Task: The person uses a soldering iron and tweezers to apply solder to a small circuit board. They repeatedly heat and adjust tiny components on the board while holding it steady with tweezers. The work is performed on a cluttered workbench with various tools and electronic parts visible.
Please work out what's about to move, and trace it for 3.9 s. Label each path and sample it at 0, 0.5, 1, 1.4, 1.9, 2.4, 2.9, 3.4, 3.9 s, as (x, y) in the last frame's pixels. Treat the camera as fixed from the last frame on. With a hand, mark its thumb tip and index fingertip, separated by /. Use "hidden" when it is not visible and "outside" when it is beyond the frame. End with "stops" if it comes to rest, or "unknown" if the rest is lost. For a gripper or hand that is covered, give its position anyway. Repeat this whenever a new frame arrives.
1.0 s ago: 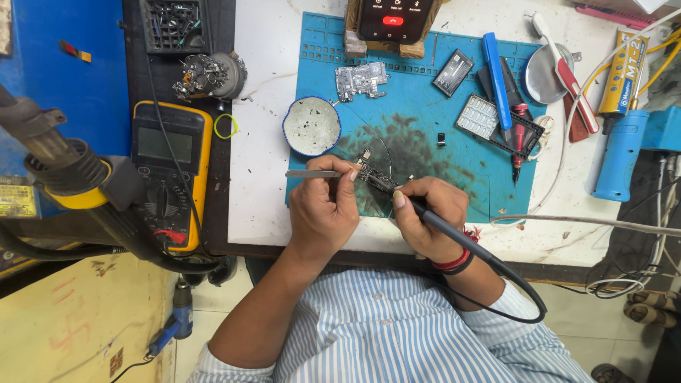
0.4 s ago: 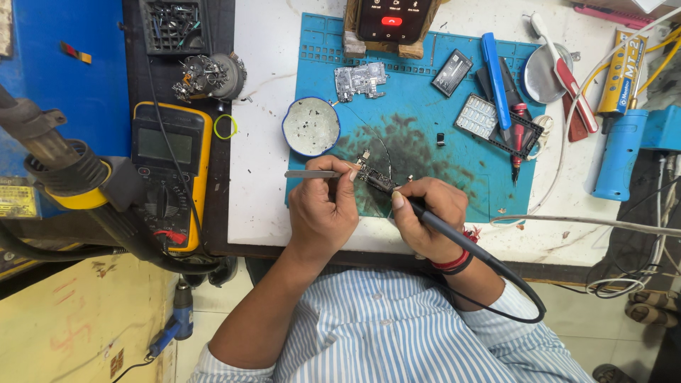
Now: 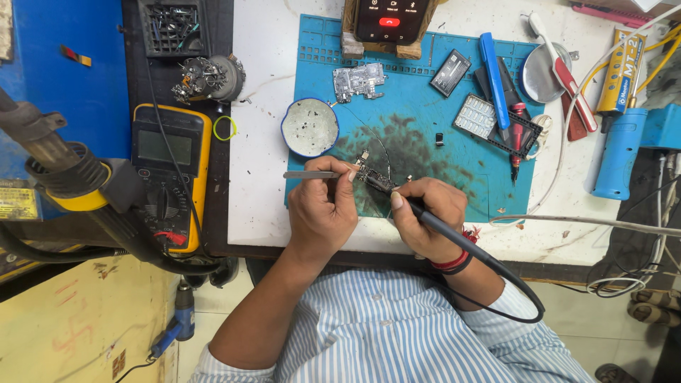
dark corded soldering iron: (430, 218) (430, 219) (429, 217) (429, 217) (428, 219) (425, 229) (428, 214) (432, 193) (434, 200)
metal tweezers: (319, 174) (319, 175) (319, 175) (319, 175) (319, 175) (306, 190) (307, 184) (317, 158) (316, 165)
small dark circuit board: (376, 180) (376, 180) (376, 179) (375, 179) (375, 180) (368, 188) (370, 183) (374, 166) (376, 175)
left hand: (351, 171)/(340, 167) (350, 170)/(339, 167) (349, 170)/(340, 167) (349, 170)/(340, 167) (350, 171)/(339, 167) (338, 184)/(328, 180) (340, 180)/(330, 174) (350, 157)/(341, 153) (348, 163)/(340, 157)
right hand: (395, 194)/(402, 194) (396, 194)/(401, 195) (395, 194)/(402, 194) (397, 193)/(402, 194) (395, 194)/(400, 194) (395, 204)/(401, 199) (400, 193)/(405, 183) (403, 170)/(408, 156) (404, 182)/(408, 176)

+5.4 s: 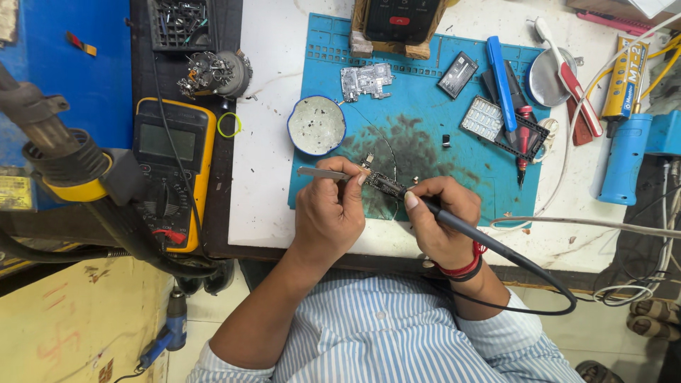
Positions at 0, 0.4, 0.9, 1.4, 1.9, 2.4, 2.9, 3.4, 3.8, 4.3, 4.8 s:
dark corded soldering iron: (443, 216) (440, 218) (441, 215) (441, 217) (441, 217) (441, 217) (441, 218) (442, 213) (433, 212) (418, 206) (402, 202)
metal tweezers: (330, 174) (328, 175) (327, 174) (325, 175) (325, 174) (325, 174) (324, 174) (322, 175) (322, 175) (329, 170) (313, 170)
small dark circuit board: (386, 186) (384, 185) (383, 185) (381, 185) (384, 185) (383, 185) (383, 185) (381, 186) (378, 181) (386, 175) (371, 169)
right hand: (411, 194)/(415, 196) (410, 195)/(414, 195) (411, 192)/(415, 192) (406, 197)/(413, 196) (406, 197)/(413, 198) (409, 197)/(414, 197) (408, 196)/(414, 197) (410, 194)/(415, 194) (402, 186)/(407, 171) (407, 183)/(408, 166) (376, 198)/(384, 166)

